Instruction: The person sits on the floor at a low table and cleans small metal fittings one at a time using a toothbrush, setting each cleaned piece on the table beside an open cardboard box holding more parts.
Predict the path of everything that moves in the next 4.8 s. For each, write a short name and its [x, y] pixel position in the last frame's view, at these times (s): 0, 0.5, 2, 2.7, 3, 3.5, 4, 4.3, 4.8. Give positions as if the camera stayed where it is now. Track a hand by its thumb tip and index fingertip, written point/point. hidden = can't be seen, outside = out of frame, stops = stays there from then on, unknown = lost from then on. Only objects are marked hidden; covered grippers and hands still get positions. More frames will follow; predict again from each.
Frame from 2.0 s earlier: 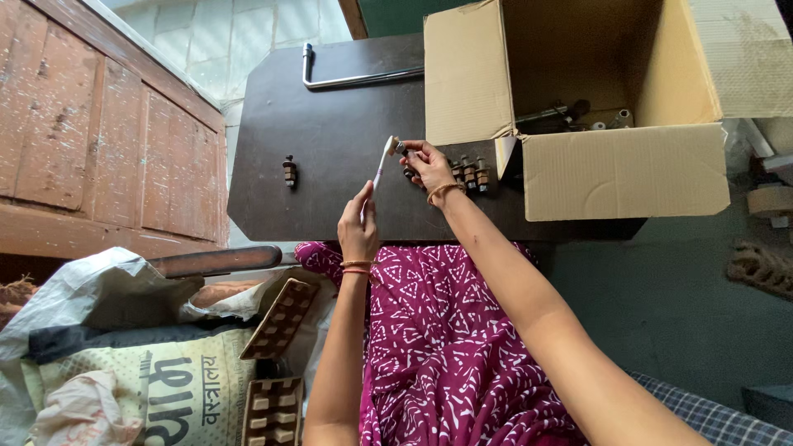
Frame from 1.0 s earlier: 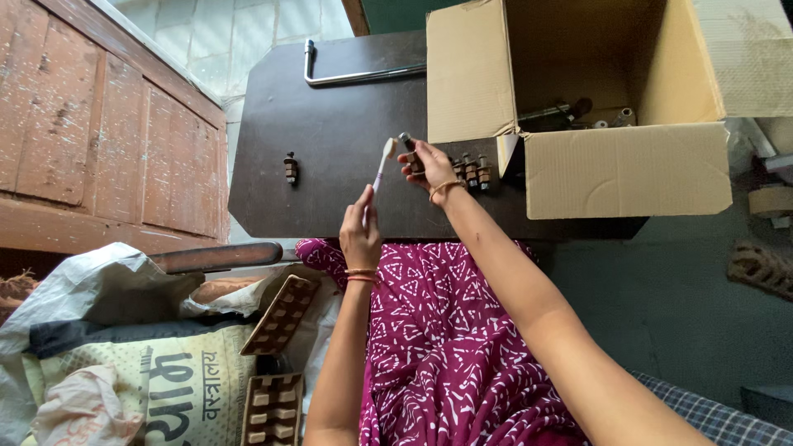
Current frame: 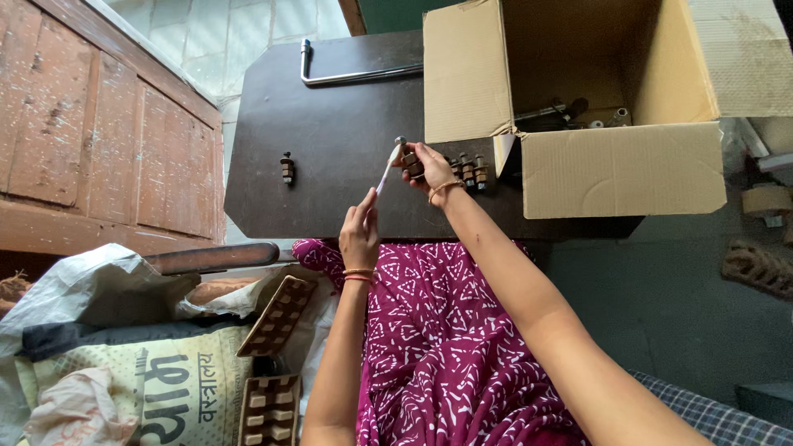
white and lilac toothbrush: [383, 180] [383, 184] [387, 183] [363, 166] [365, 157] [374, 153] [395, 180] stops
brass tap valve fitting: [410, 159] [415, 155] [411, 162] [390, 176] [389, 179] [401, 183] [418, 165] [422, 160] [415, 163]
left hand: [373, 209]/[372, 187] [373, 211]/[373, 190] [377, 211]/[376, 189] [376, 179]/[377, 175] [372, 174]/[379, 176] [372, 175]/[372, 170] [384, 203]/[382, 181] stops
right hand: [420, 143]/[404, 147] [424, 139]/[405, 150] [411, 154]/[411, 153] [393, 184]/[388, 169] [401, 167]/[391, 171] [409, 177]/[399, 171] [421, 160]/[409, 158] [429, 155]/[417, 149] [423, 161]/[414, 151]

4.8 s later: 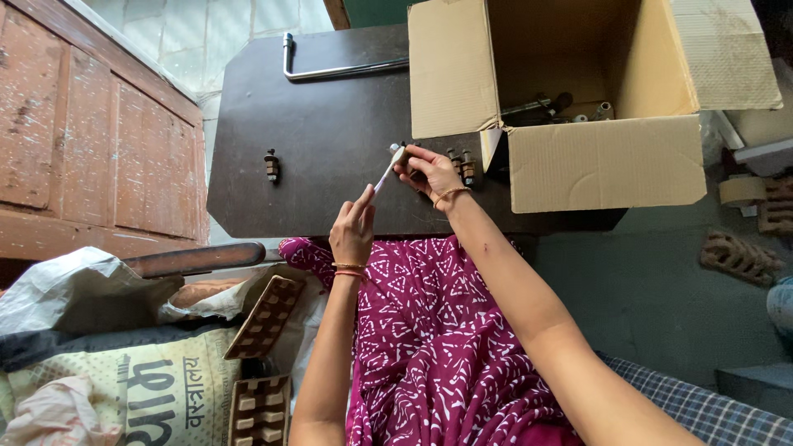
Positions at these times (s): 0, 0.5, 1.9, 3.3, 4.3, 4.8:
white and lilac toothbrush: [382, 180] [382, 181] [391, 179] [410, 168] [376, 170] [388, 179]
brass tap valve fitting: [405, 161] [407, 155] [411, 148] [387, 179] [396, 174] [408, 158]
left hand: [371, 205]/[369, 183] [371, 206]/[369, 185] [379, 208]/[379, 185] [404, 203]/[403, 173] [373, 191]/[367, 179] [376, 199]/[374, 180]
right hand: [413, 159]/[404, 149] [411, 159]/[418, 139] [418, 149]/[404, 141] [399, 180]/[396, 160] [406, 176]/[396, 162] [416, 163]/[404, 153]

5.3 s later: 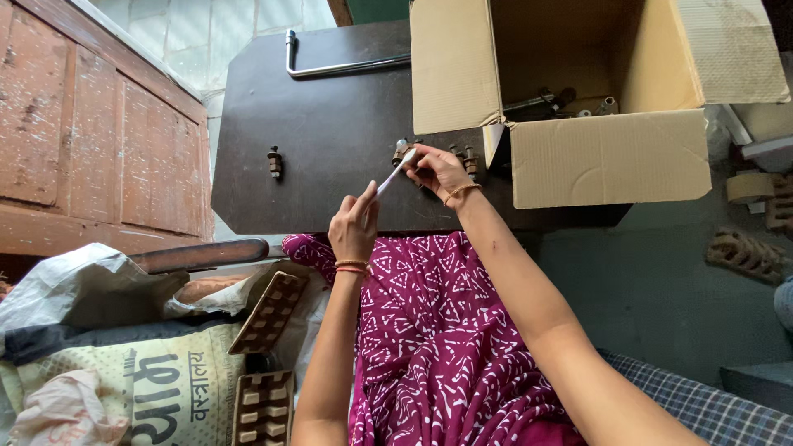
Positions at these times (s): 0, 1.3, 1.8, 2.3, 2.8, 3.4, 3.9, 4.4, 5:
white and lilac toothbrush: [388, 180] [393, 178] [396, 179] [402, 186] [399, 189] [397, 186] [404, 186] stops
brass tap valve fitting: [409, 155] [420, 142] [412, 147] [412, 150] [418, 146] [432, 140] [435, 140] [429, 144] [426, 148]
left hand: [375, 200]/[373, 182] [379, 203]/[374, 179] [379, 203]/[379, 182] [384, 209]/[387, 185] [383, 210]/[387, 188] [379, 209]/[381, 187] [394, 208]/[390, 191] [398, 200]/[392, 188] [401, 199]/[391, 185]
right hand: [422, 160]/[412, 147] [429, 157]/[407, 146] [426, 167]/[404, 154] [432, 147]/[404, 137] [423, 144]/[409, 139] [441, 133]/[422, 126] [440, 133]/[427, 124] [434, 139]/[421, 129] [430, 143]/[418, 135]

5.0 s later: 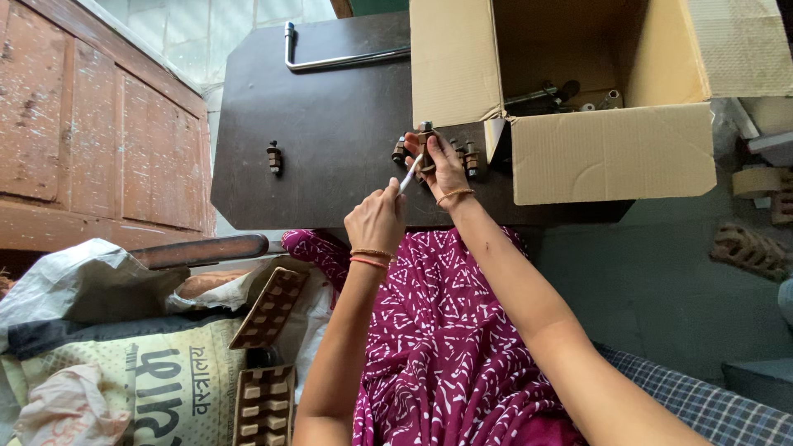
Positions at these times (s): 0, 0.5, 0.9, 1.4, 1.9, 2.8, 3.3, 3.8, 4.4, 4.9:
white and lilac toothbrush: [405, 182] [406, 188] [404, 189] [403, 190] [401, 185] [394, 184] [377, 173] [392, 159] [375, 141] [373, 136]
brass tap valve fitting: [426, 142] [427, 146] [425, 148] [427, 146] [421, 144] [416, 142] [417, 143] [405, 158] [391, 160] [383, 170]
left hand: [401, 195]/[391, 180] [402, 203]/[393, 188] [399, 202]/[392, 190] [400, 203]/[393, 189] [388, 203]/[388, 185] [378, 203]/[379, 184] [365, 198]/[363, 182] [411, 185]/[391, 183] [382, 167]/[370, 161] [377, 160]/[369, 160]
right hand: [430, 137]/[419, 129] [433, 141]/[420, 134] [431, 144]/[419, 137] [434, 142]/[422, 135] [455, 127]/[413, 135] [465, 121]/[409, 129] [459, 119]/[410, 127] [430, 138]/[398, 143] [415, 139]/[404, 141] [390, 173]/[380, 161]

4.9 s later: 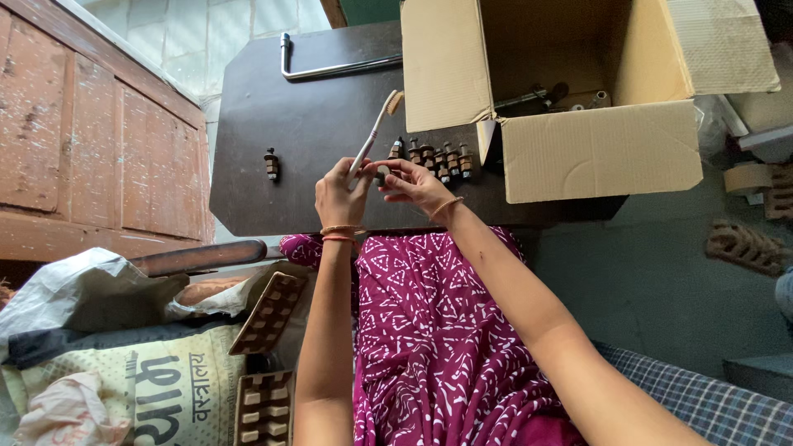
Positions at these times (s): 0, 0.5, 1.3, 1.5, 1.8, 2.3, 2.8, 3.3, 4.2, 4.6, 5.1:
white and lilac toothbrush: [369, 141] [382, 166] [396, 173] [393, 168] [397, 172] [397, 175] [384, 167] [387, 169] [392, 181] [400, 166] [401, 168]
brass tap valve fitting: [380, 175] [399, 151] [408, 145] [400, 151] [411, 143] [417, 139] [404, 144] [405, 147] [415, 142] stops
left hand: [374, 165]/[366, 165] [366, 192]/[367, 171] [380, 206]/[383, 181] [379, 196]/[381, 173] [383, 205]/[385, 182] [383, 206]/[385, 181] [375, 194]/[374, 169] [378, 197]/[377, 173] [380, 209]/[382, 185] [388, 192]/[392, 168] [390, 197]/[392, 172]
right hand: [387, 178]/[377, 166] [407, 159]/[405, 143] [415, 156]/[416, 136] [409, 162]/[410, 144] [419, 154]/[419, 135] [424, 147]/[423, 133] [414, 155]/[410, 137] [416, 157]/[411, 143] [424, 151]/[422, 138] stops

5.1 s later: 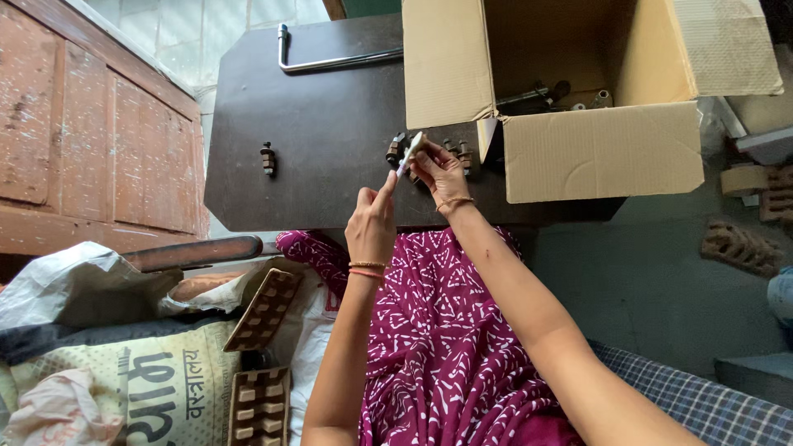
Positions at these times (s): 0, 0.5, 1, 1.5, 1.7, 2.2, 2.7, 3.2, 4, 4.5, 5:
white and lilac toothbrush: [400, 167] [401, 169] [395, 171] [392, 172] [386, 178] [378, 175] [391, 180] [396, 187] [389, 174] [381, 177] [371, 169]
left hand: [388, 196]/[391, 171] [389, 198]/[393, 172] [382, 205]/[385, 178] [378, 206]/[379, 180] [371, 209]/[373, 184] [367, 205]/[364, 188] [382, 208]/[377, 195] [389, 212]/[384, 198] [377, 204]/[374, 184] [363, 205]/[367, 188] [361, 199]/[356, 182]

